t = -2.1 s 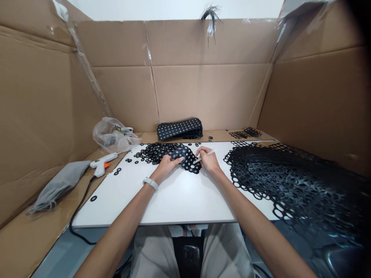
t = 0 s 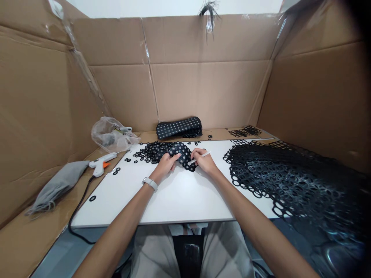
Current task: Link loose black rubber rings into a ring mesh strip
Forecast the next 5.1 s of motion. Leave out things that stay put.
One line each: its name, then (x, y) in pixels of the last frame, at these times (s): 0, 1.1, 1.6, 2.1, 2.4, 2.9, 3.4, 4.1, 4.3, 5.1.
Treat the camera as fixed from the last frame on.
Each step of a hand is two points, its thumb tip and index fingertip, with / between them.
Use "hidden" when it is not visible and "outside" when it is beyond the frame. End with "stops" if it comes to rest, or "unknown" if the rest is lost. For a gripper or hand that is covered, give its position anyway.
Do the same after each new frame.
white pen-shaped craft knife: (199, 158) (202, 157) (202, 157) (203, 157) (207, 153) (196, 156) (196, 157) stops
left hand: (182, 153)/(173, 166) (180, 153)/(173, 168) (181, 152)/(173, 168) (181, 152)/(172, 167) (181, 152)/(172, 164) (183, 154)/(173, 161) (179, 153)/(173, 161) (182, 159)/(173, 163) (182, 158)/(175, 161) (183, 161)/(179, 161)
right hand: (192, 154)/(193, 158) (200, 155)/(196, 156) (199, 156)/(195, 156) (200, 155)/(196, 155) (201, 154)/(198, 153) (193, 151)/(190, 155) (193, 148)/(188, 157) (191, 159)/(189, 160) (192, 159)/(188, 159) (188, 160)/(188, 161)

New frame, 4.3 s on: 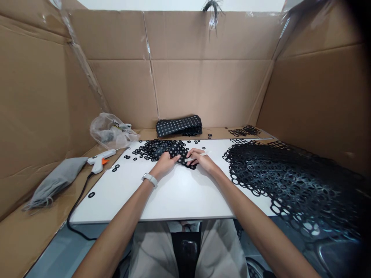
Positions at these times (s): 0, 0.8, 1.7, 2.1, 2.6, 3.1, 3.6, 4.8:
left hand: (182, 156)/(175, 159) (183, 158)/(178, 159) (183, 158)/(175, 160) (184, 160)/(178, 161) (186, 162)/(177, 163) (187, 161)/(179, 161) (186, 161)/(178, 159) (188, 163)/(182, 165)
right hand: (191, 157)/(188, 157) (188, 157)/(188, 158) (188, 154)/(188, 156) (187, 149)/(189, 155) (187, 150)/(189, 156) (188, 150)/(189, 156) (188, 159)/(185, 160) (189, 148)/(189, 155)

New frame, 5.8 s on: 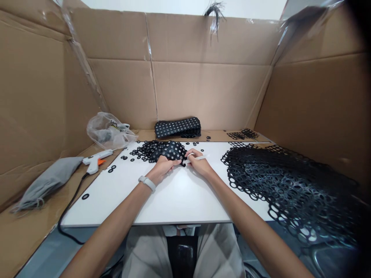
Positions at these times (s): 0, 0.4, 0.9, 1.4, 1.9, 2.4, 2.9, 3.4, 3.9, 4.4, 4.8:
black perforated rubber ring strip: (174, 152) (174, 152) (175, 151) (175, 150) (174, 150) (172, 151) (172, 151) (174, 151) (178, 152) (186, 158) (185, 158)
white pen-shaped craft knife: (195, 159) (194, 160) (198, 157) (197, 157) (198, 157) (195, 158) (194, 159) (200, 155) (204, 153) (204, 152) (207, 153)
left hand: (184, 161)/(171, 164) (185, 161)/(171, 165) (183, 157)/(175, 162) (186, 162)/(181, 160) (185, 160)/(180, 160) (184, 159)/(180, 157) (185, 158)/(180, 158) (184, 156)/(180, 154) (189, 161)/(180, 163) (176, 146)/(171, 154) (168, 145)/(164, 155)
right hand: (189, 157)/(187, 157) (187, 158)/(184, 158) (191, 151)/(190, 154) (193, 156)/(189, 154) (194, 156)/(191, 153) (191, 156)/(188, 154) (189, 157)/(186, 155) (195, 145)/(194, 149) (191, 146)/(198, 154) (197, 150)/(200, 151) (202, 152)/(201, 153)

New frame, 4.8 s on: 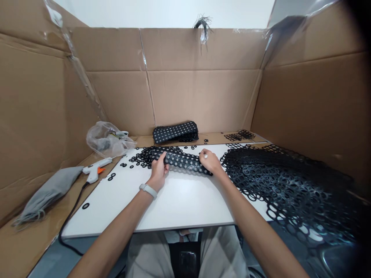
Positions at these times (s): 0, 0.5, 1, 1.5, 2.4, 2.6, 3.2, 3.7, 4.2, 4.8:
black perforated rubber ring strip: (184, 162) (184, 173) (192, 203) (197, 202) (198, 203) (197, 205) (195, 204) (195, 206) (196, 204) (201, 200)
white pen-shaped craft knife: (205, 156) (209, 163) (223, 190) (180, 199) (184, 208) (183, 209) (182, 213) (184, 207) (181, 205) (184, 199)
left hand: (167, 151)/(163, 160) (159, 163)/(157, 159) (162, 198)/(162, 185) (156, 195)/(162, 190) (164, 202)/(165, 198) (164, 202)/(166, 200) (161, 202)/(165, 210) (146, 190)/(148, 198) (150, 192)/(149, 189) (150, 184)/(154, 178)
right hand: (201, 155)/(200, 156) (205, 163)/(204, 164) (219, 186)/(218, 184) (175, 200)/(174, 197) (172, 205)/(175, 206) (172, 208)/(175, 209) (171, 213)/(175, 215) (170, 203)/(178, 205) (173, 209)/(175, 203) (175, 199)/(179, 195)

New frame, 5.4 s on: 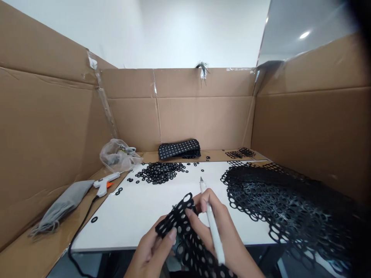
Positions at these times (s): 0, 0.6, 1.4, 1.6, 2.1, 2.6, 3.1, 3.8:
black perforated rubber ring strip: (194, 251) (180, 228) (183, 250) (184, 261) (179, 248) (186, 202) (185, 190) (183, 184)
white pen-shaped craft knife: (212, 222) (202, 212) (197, 229) (197, 229) (196, 229) (193, 181) (198, 176) (194, 181)
left hand: (174, 235)/(176, 218) (173, 204)/(172, 197) (182, 215)/(185, 218) (182, 214)/(184, 224) (176, 203)/(174, 217) (164, 162)/(167, 168) (180, 178)/(185, 173) (182, 178)/(187, 176)
right hand: (192, 212)/(204, 215) (190, 206)/(197, 208) (196, 233)/(191, 228) (196, 234)/(190, 229) (189, 227)/(189, 226) (185, 178)/(189, 177) (188, 174)/(193, 177) (186, 182)/(192, 183)

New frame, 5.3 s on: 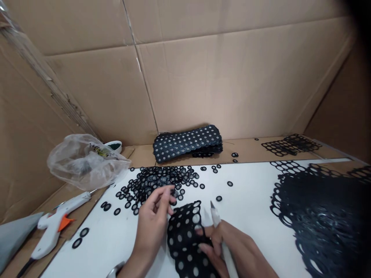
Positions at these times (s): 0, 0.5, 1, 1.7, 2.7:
black perforated rubber ring strip: (191, 253) (208, 260) (200, 263) (209, 277) outside
white pen-shaped craft knife: (224, 243) (244, 239) (232, 247) (241, 245) (249, 271)
left hand: (171, 191)/(174, 191) (202, 236)/(207, 222) (198, 232)/(200, 241) (180, 200)/(181, 187) (210, 250)/(209, 239)
right hand: (211, 241)/(215, 250) (214, 229)/(224, 230) (212, 245)/(228, 259) (214, 229)/(228, 234) (217, 251)/(237, 265)

